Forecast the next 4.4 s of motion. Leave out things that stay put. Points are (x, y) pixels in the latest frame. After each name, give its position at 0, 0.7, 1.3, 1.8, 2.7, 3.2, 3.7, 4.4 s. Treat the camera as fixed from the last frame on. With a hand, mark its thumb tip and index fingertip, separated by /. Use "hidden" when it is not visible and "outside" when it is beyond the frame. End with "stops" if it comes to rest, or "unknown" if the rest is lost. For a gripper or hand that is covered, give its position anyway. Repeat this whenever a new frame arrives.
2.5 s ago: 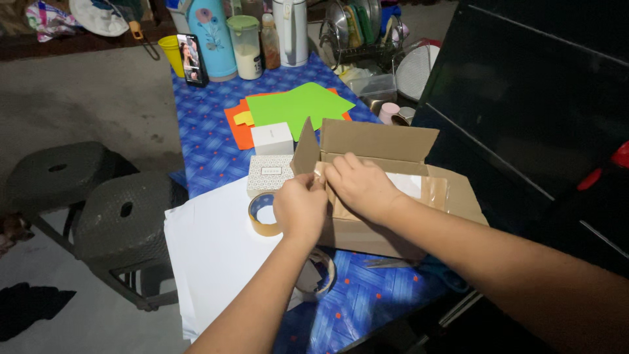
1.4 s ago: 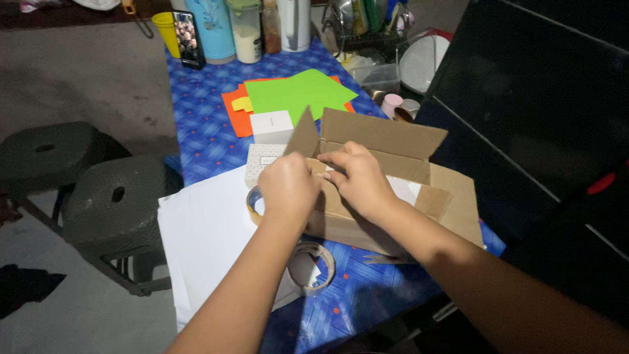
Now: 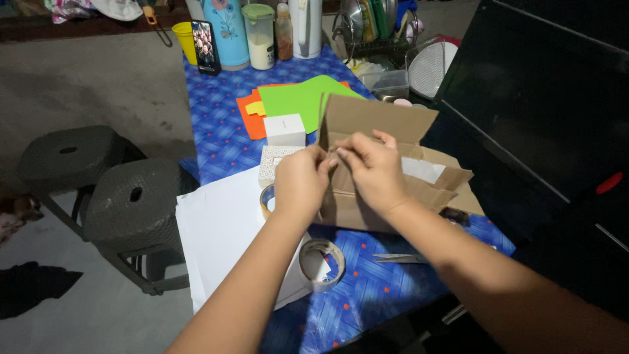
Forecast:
brown cardboard box: (378, 177) (372, 174) stops
strip of brown packing tape: (405, 169) (406, 142) (436, 174) (418, 179) (456, 192) (448, 188) (458, 213) (463, 218)
left hand: (337, 164)/(327, 158) (325, 168)/(319, 171) (316, 173)/(307, 172) (389, 176)/(389, 173) (377, 175)/(385, 170) (426, 189)/(421, 178) (423, 198)/(422, 188) (427, 201)/(423, 188)
right hand: (340, 151)/(344, 153) (432, 136)/(438, 139) (494, 139)/(487, 143) (412, 182)/(425, 179) (463, 187)/(474, 211) (434, 188)/(444, 195) (447, 185)/(456, 197) (459, 189)/(470, 201)

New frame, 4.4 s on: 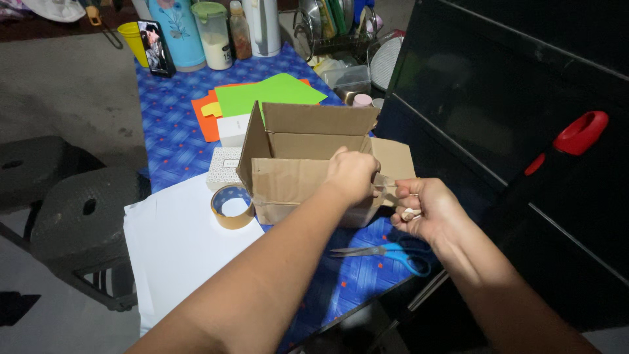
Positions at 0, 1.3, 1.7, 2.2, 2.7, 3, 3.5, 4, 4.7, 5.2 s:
brown cardboard box: (314, 170) (295, 163) (301, 166) (301, 166) (301, 166) (301, 166) (301, 166) (301, 166) (302, 166) (298, 160)
strip of brown packing tape: (405, 208) (390, 235) (427, 217) (413, 202) (415, 210) (416, 214) (412, 217) (409, 212) (408, 202) (419, 207)
left hand: (375, 194)/(371, 182) (347, 177)/(341, 167) (429, 227)/(438, 196) (411, 194)/(419, 179) (454, 175)/(446, 165) (415, 201)/(420, 200) (406, 206)/(422, 205) (403, 203)/(404, 209) (295, 185)/(294, 141) (282, 195)/(288, 190)
right hand: (401, 181)/(409, 192) (405, 218)/(409, 229) (418, 194)/(402, 190) (431, 206)/(416, 195) (438, 200)/(422, 188) (420, 207)/(416, 188) (419, 221)/(411, 209) (405, 218)/(401, 198) (418, 208)/(419, 210) (396, 167)/(391, 169)

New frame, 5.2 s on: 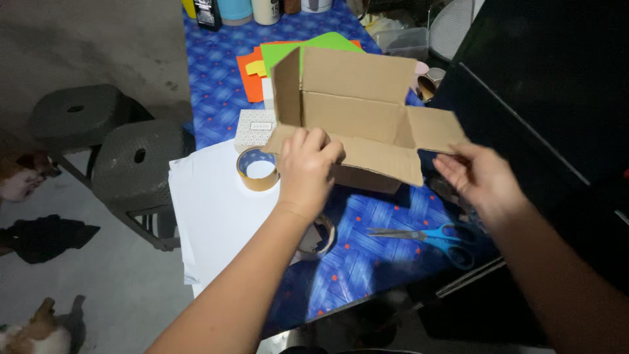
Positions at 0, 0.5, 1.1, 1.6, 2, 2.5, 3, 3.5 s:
brown cardboard box: (349, 128) (374, 105) (384, 129) (372, 143) stops
strip of brown packing tape: (475, 193) (489, 200) stops
thin whitish tape roll: (316, 236) (316, 236) (316, 236) (316, 236) (308, 231) (334, 204) (332, 206) (329, 209)
white sheet of paper: (228, 211) (228, 211) (228, 211) (228, 211) (237, 215) (244, 217) (294, 198) (322, 117)
left hand: (329, 164)/(337, 159) (330, 111)/(339, 100) (316, 144)/(324, 129) (247, 206)/(233, 190) (236, 240)/(185, 235) (218, 192)/(197, 183) (302, 131)/(278, 92) (259, 138)/(258, 79)
right hand: (458, 146)/(451, 148) (440, 125)/(402, 135) (407, 184)/(395, 181) (438, 212)/(436, 216) (323, 255)/(318, 247) (351, 238)/(346, 215) (335, 207)/(325, 219) (395, 141)/(378, 149)

